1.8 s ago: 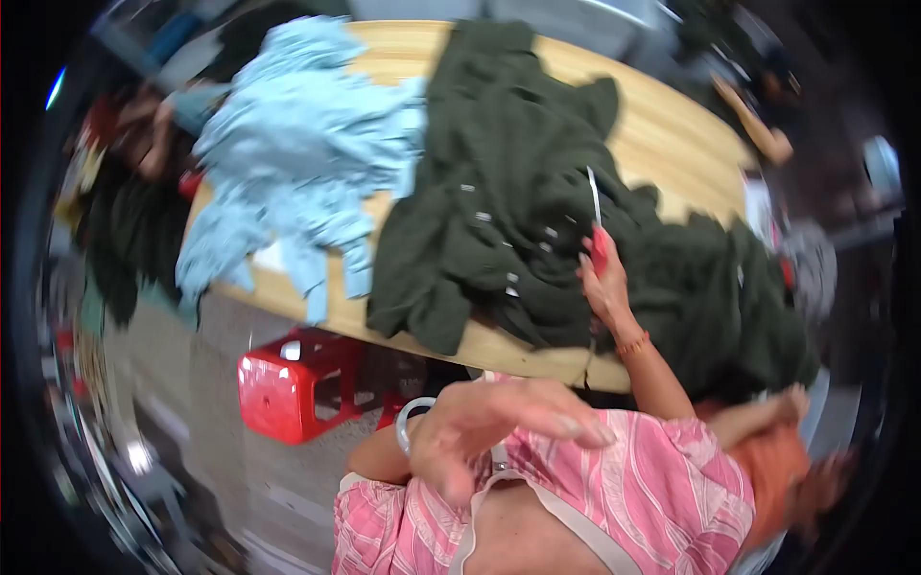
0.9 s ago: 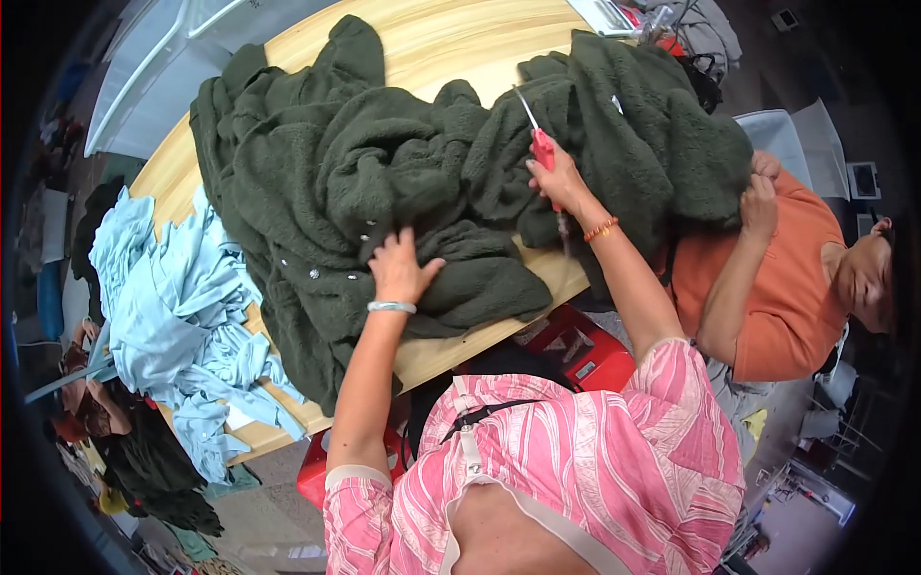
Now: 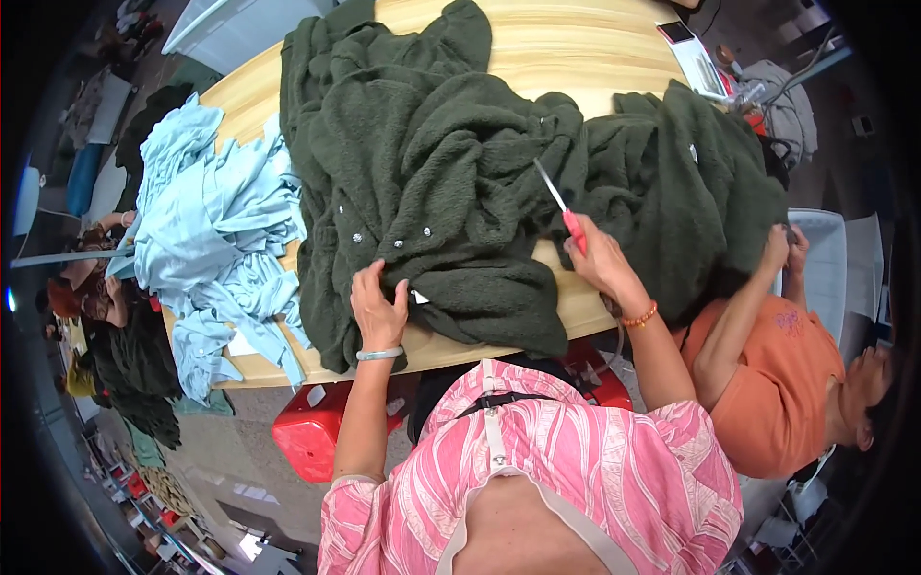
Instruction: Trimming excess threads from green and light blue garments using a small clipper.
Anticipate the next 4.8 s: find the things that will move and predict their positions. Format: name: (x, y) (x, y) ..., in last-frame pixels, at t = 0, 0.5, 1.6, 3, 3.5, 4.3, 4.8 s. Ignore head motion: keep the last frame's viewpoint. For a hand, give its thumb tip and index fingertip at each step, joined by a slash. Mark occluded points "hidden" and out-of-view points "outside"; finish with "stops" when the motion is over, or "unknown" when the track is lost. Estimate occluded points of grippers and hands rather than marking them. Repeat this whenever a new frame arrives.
red-handled thread trimming tool: (568, 218) (557, 243) (496, 334) (526, 335) (525, 332) (536, 277) (545, 257)
dark green buttoned cardigan: (424, 172) (410, 170) (418, 179) (439, 174) (437, 175) (409, 150) (374, 151)
left hand: (404, 284)/(386, 260) (269, 241)/(276, 236) (406, 241)/(411, 230) (438, 275)/(441, 238) (447, 288)/(427, 263) (273, 222)/(277, 194) (288, 263)/(274, 250)
right hand: (570, 242)/(572, 218) (559, 268)/(559, 241) (517, 355)/(511, 326) (540, 355)/(538, 321) (541, 354)/(538, 323) (541, 306)/(542, 276) (550, 281)/(551, 255)

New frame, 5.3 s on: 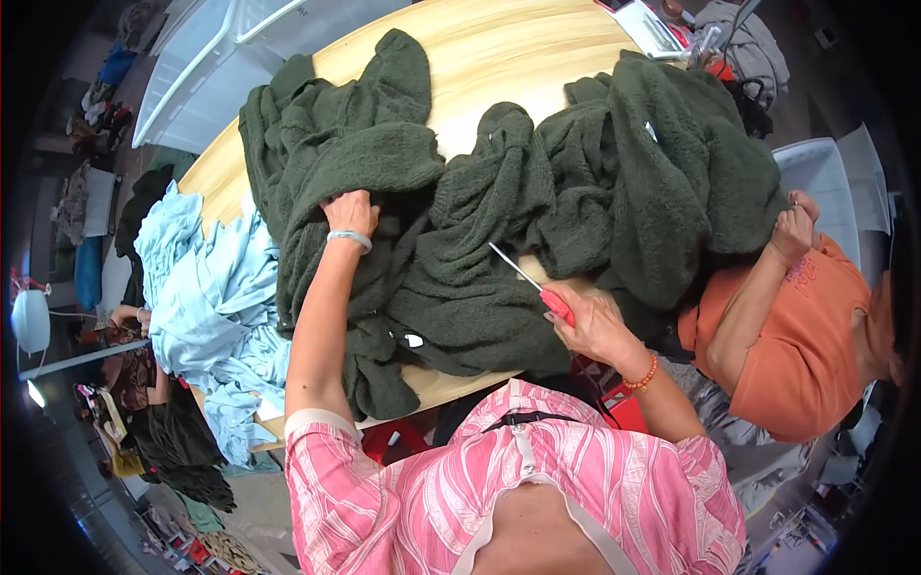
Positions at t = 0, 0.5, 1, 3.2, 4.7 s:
red-handled thread trimming tool: (544, 293) (537, 294) (460, 361) (446, 287) (432, 310)
dark green buttoned cardigan: (353, 172) (283, 202) (313, 243) (306, 204) (312, 249)
left hand: (376, 206)/(363, 198) (222, 259)/(221, 235) (372, 308)/(367, 295) (381, 238)/(358, 232) (275, 294)/(272, 288)
right hand: (552, 316)/(550, 287) (542, 315)/(540, 286) (483, 377)/(470, 346) (462, 307)/(458, 281) (446, 330)/(444, 303)

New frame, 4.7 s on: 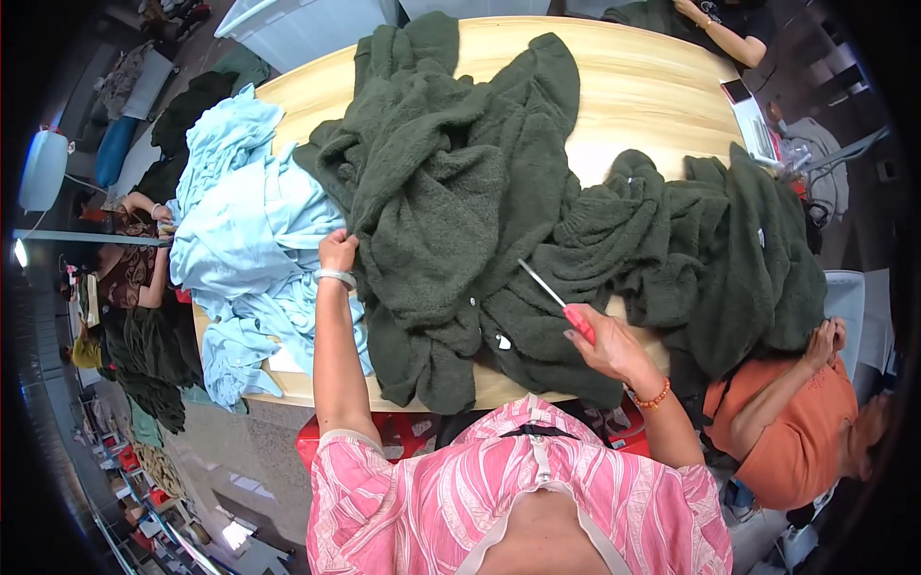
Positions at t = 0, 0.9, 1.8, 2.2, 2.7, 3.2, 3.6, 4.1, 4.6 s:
red-handled thread trimming tool: (567, 310) hidden (699, 363) (652, 353) (574, 348) (498, 359) (515, 269) (614, 183) (583, 359)
dark green buttoned cardigan: (424, 201) (800, 210) (781, 284) stops
dark green buttoned cardigan: (576, 266) hidden (587, 271) (568, 239) (535, 253) (537, 258) (568, 252) (569, 276) (566, 269)
left hand: (363, 231)/(361, 223) (743, 293)/(767, 291) (630, 209)/(633, 190) (423, 225)/(430, 172) (461, 281)/(449, 241) (461, 266)/(461, 259) (506, 327)/(505, 289) (528, 275)/(537, 265) (523, 250)/(526, 241)
right hand: (577, 333)/(579, 307) (830, 288)/(832, 251) (691, 367)/(708, 342) (647, 368)/(658, 337) (581, 370)/(580, 329) (516, 374)/(515, 347) (508, 301)/(518, 267) (600, 217)/(615, 188) (587, 386)/(592, 359)

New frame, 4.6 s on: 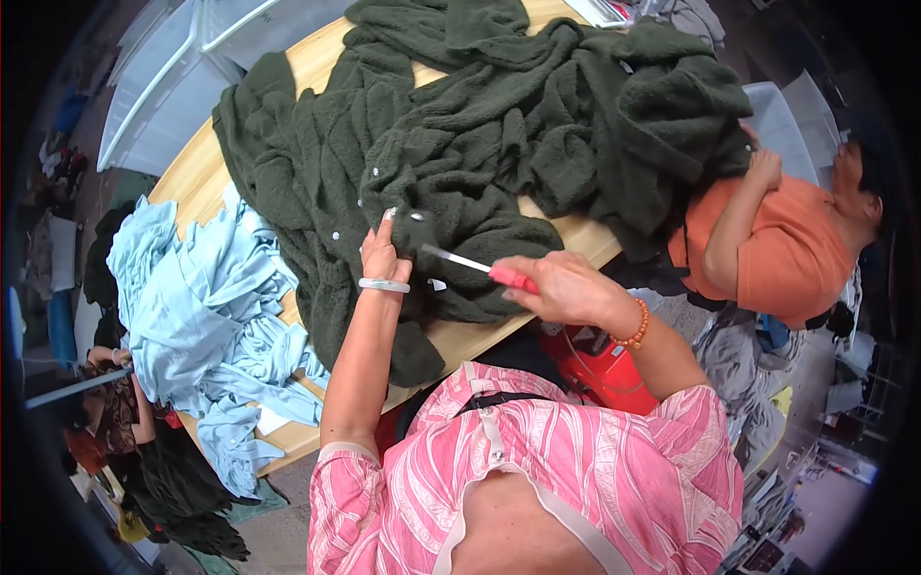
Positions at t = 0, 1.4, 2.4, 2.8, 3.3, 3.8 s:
red-handled thread trimming tool: (494, 272) (480, 135) (539, 220) (482, 262) (435, 289) (451, 308)
dark green buttoned cardigan: (453, 208) (305, 170) (404, 225) (378, 233) (381, 234) (365, 229)
right hand: (512, 295)/(505, 267) (487, 192)/(457, 142) (539, 244)/(536, 215) (496, 279)/(484, 249) (456, 302)/(448, 277) (476, 318)/(454, 293)

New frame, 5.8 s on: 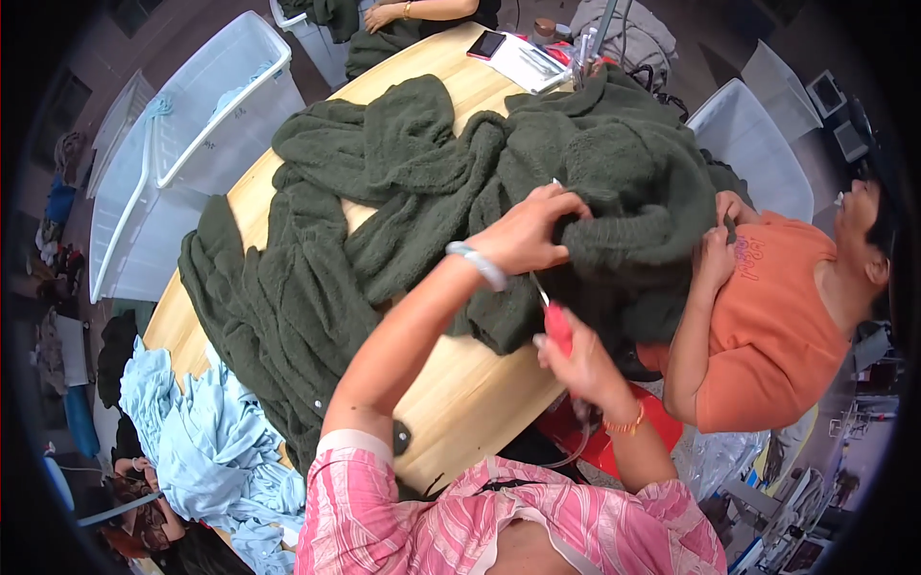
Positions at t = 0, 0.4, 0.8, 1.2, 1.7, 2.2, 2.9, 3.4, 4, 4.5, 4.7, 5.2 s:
red-handled thread trimming tool: (553, 310) (567, 371) (558, 387) (474, 428) (458, 464) (471, 466) (489, 449) (480, 471) (477, 429) (380, 422) (298, 415) (415, 250)
dark green buttoned cardigan: (626, 194) (544, 226) stops
dark green buttoned cardigan: (396, 158) (401, 143) (394, 149) (221, 330) (311, 402) (319, 367) (339, 359) (341, 350) (334, 347) (327, 367) (298, 403) (300, 418)
left hand: (562, 249)/(581, 208) (487, 167)/(433, 136) (393, 187)/(392, 163) (196, 415)/(192, 404) (384, 475)/(385, 465) (432, 428)/(414, 394) (434, 420)/(424, 386) (440, 432)/(436, 410) (447, 381)/(432, 347) (471, 459)/(469, 430) (411, 464)/(381, 449) (422, 462)/(412, 442)
right hand: (546, 335)/(548, 312) (558, 382)/(561, 344) (548, 403)/(544, 367) (483, 443)/(466, 411) (471, 476)/(456, 451) (487, 478)/(482, 458) (499, 465)/(494, 440) (495, 484)/(492, 466) (491, 446)/(488, 423) (399, 439)/(379, 410) (322, 432)/(298, 396) (414, 300)/(408, 261)

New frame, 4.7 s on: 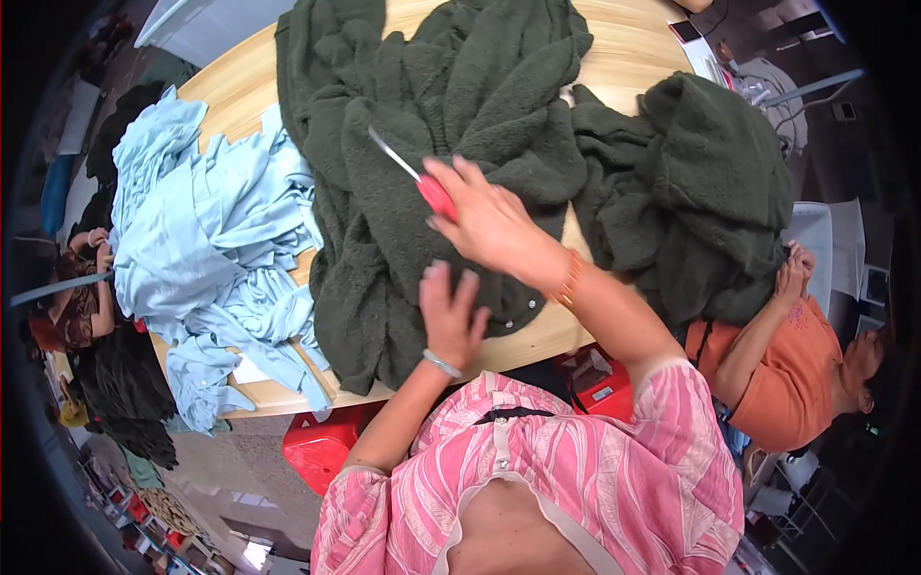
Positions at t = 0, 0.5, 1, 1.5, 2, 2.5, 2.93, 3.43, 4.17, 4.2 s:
red-handled thread trimming tool: (423, 183) (679, 112) (653, 264) (627, 250) (676, 209) (530, 134) (633, 169) (581, 284) (553, 304) (555, 307)
dark green buttoned cardigan: (468, 158) (519, 161) (563, 162) (538, 134) (549, 137) (538, 171) (530, 189) (528, 186) (536, 189) (536, 190)
left hand: (484, 312)/(472, 277) (506, 312)/(520, 282) (535, 255)/(534, 223) (477, 166)/(441, 148) (568, 306)/(560, 284) (551, 329)/(537, 321) (487, 341)/(476, 327) (529, 280)/(523, 241) (531, 286)/(528, 249) (531, 291)/(527, 254)
right hand: (441, 218)/(441, 160) (644, 146)/(657, 115) (645, 283)/(660, 258) (625, 270)/(632, 237) (665, 228)/(674, 195) (540, 171)/(547, 141) (625, 195)/(638, 169) (587, 311)/(588, 279) (564, 326)/(561, 303) (567, 328)/(564, 304)

